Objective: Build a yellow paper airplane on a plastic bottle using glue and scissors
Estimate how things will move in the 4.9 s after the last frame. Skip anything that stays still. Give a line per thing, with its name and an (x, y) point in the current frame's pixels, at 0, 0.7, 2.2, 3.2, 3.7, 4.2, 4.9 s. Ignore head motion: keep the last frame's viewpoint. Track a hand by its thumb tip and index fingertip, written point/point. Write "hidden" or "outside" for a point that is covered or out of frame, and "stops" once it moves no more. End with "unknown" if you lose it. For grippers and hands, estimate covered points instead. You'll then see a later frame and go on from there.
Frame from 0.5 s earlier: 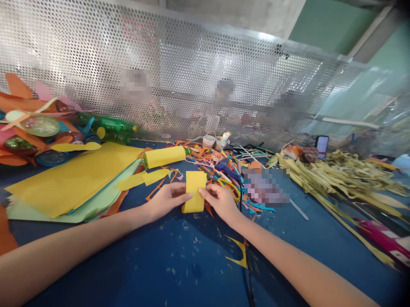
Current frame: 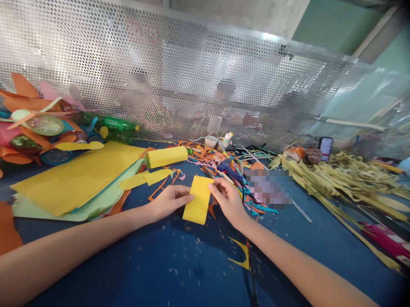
yellow paper strip: (199, 200) (199, 200) (207, 186) (208, 186) (206, 188) (197, 174) (197, 174)
left hand: (196, 198)/(202, 197) (196, 199)/(198, 203) (198, 201)/(195, 196) (198, 203)/(197, 206) (199, 209)/(201, 205) (196, 197)/(199, 194) (196, 196)/(198, 196)
right hand: (210, 185)/(211, 188) (209, 185)/(210, 186) (221, 176)/(221, 178) (222, 176)/(221, 177) (221, 178)/(222, 179) (200, 194)/(199, 191) (199, 197)/(202, 201)

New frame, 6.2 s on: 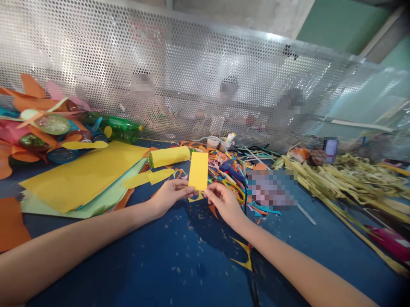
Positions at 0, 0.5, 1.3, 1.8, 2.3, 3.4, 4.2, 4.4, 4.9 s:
yellow paper strip: (199, 171) (199, 172) (196, 182) (197, 183) (195, 186) (197, 191) (195, 190) (195, 189) (196, 186)
left hand: (195, 189)/(197, 188) (196, 187)/(197, 182) (194, 192)/(197, 188) (198, 197)/(202, 196) (196, 195)/(198, 196) (191, 186)/(194, 185) (193, 189)/(195, 191) (190, 184)/(191, 184) (190, 183)/(193, 185)
right hand: (205, 190)/(205, 194) (206, 189)/(207, 193) (204, 195)/(208, 190) (205, 197)/(203, 198) (205, 198)/(203, 199) (208, 192)/(206, 192) (206, 195)/(204, 196) (207, 193)/(204, 195) (213, 185)/(205, 185)

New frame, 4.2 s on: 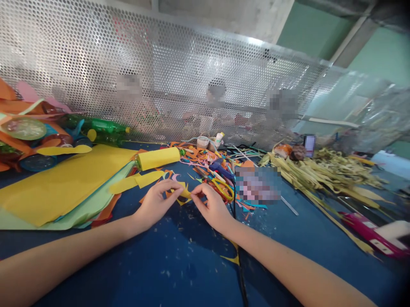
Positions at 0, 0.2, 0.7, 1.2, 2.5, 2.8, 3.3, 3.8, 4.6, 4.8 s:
yellow paper strip: (184, 191) (184, 190) (185, 187) (187, 193) (185, 210) (179, 222) (178, 220) (175, 209) (170, 186) (166, 179)
red and yellow scissors: (220, 188) (220, 188) (220, 188) (220, 188) hidden hidden hidden (211, 188) (212, 176) (213, 189)
left hand: (182, 190)/(184, 192) (178, 185)/(180, 185) (178, 184)/(182, 186) (181, 188)/(186, 190) (187, 204)/(191, 174) (183, 233)/(203, 190) (185, 212)/(199, 193) (180, 204)/(188, 176) (174, 184)/(176, 158) (170, 180)/(174, 152)
right hand: (195, 195)/(193, 197) (196, 193)/(193, 195) (201, 184)/(193, 185) (193, 196)/(185, 187) (210, 179)/(212, 170) (208, 180)/(210, 170) (210, 178)/(208, 174) (211, 188)/(214, 188) (213, 172)/(204, 186) (206, 184)/(204, 196)

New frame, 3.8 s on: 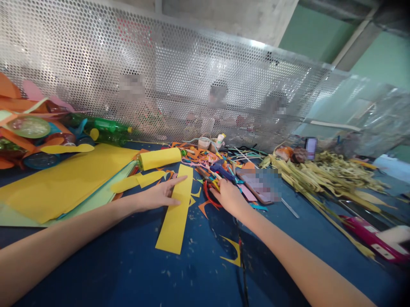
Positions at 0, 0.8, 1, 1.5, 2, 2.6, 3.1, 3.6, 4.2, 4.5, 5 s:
yellow paper strip: (176, 209) (172, 186) (168, 179) (162, 188) (161, 191) (160, 195) (158, 196) (158, 197) (158, 202) stops
red and yellow scissors: (212, 188) (213, 177) (214, 190) (200, 201) (197, 204) (195, 205) (192, 206) (190, 204) (191, 209) (191, 208) (191, 205)
left hand: (181, 204)/(189, 176) (175, 184)/(178, 158) (171, 180)/(175, 152) (164, 186)/(180, 159) unknown
right hand: (211, 189)/(215, 189) (214, 173)/(205, 187) (207, 184)/(205, 197) (197, 214)/(207, 217) (196, 218)/(206, 220) (193, 220)/(211, 220) (192, 223)/(209, 219) (190, 222)/(209, 218) (192, 222)/(207, 223) (192, 222)/(207, 223) (191, 218)/(210, 220)

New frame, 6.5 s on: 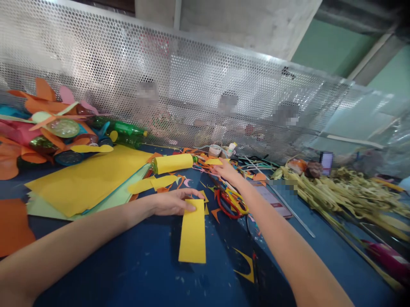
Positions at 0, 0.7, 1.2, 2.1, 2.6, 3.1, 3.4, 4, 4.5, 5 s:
yellow paper strip: (193, 230) (198, 208) (202, 205) (203, 208) (203, 208) (204, 206) (201, 198) (201, 198) (200, 199) (202, 192)
small yellow paper offcut: (214, 183) (214, 169) stops
left hand: (196, 211)/(203, 198) (197, 195)/(199, 192) (199, 195)/(207, 204) (203, 217)/(206, 217) (203, 218)/(208, 215) (206, 215)/(208, 214) (204, 208)/(208, 204) (204, 208)/(207, 204) (205, 213)/(206, 207) (205, 205)/(206, 204)

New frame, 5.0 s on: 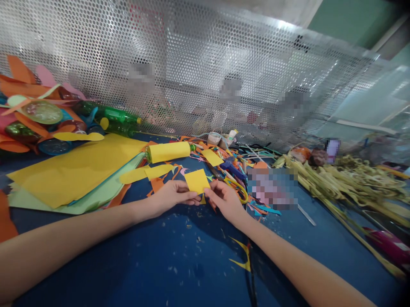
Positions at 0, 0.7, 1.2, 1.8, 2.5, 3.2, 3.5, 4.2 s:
yellow paper strip: (197, 182) (196, 198) (194, 195) (196, 197) (196, 198) (194, 188) (181, 174) (185, 171)
red and yellow scissors: (234, 188) (234, 188) (234, 188) (234, 188) (234, 188) (221, 187) (224, 178) (216, 196)
left hand: (200, 196)/(202, 194) (197, 191)/(202, 185) (196, 198)/(200, 176) (194, 192)/(195, 181) (195, 196)/(202, 185) (190, 188)/(195, 175) (181, 175)/(181, 161) (183, 170)/(182, 153)
right hand: (205, 190)/(209, 195) (205, 192)/(208, 199) (204, 191)/(204, 196) (205, 192)/(207, 198) (205, 190)/(211, 199) (221, 188)/(230, 191) (216, 184)/(217, 187) (207, 202)/(219, 204)

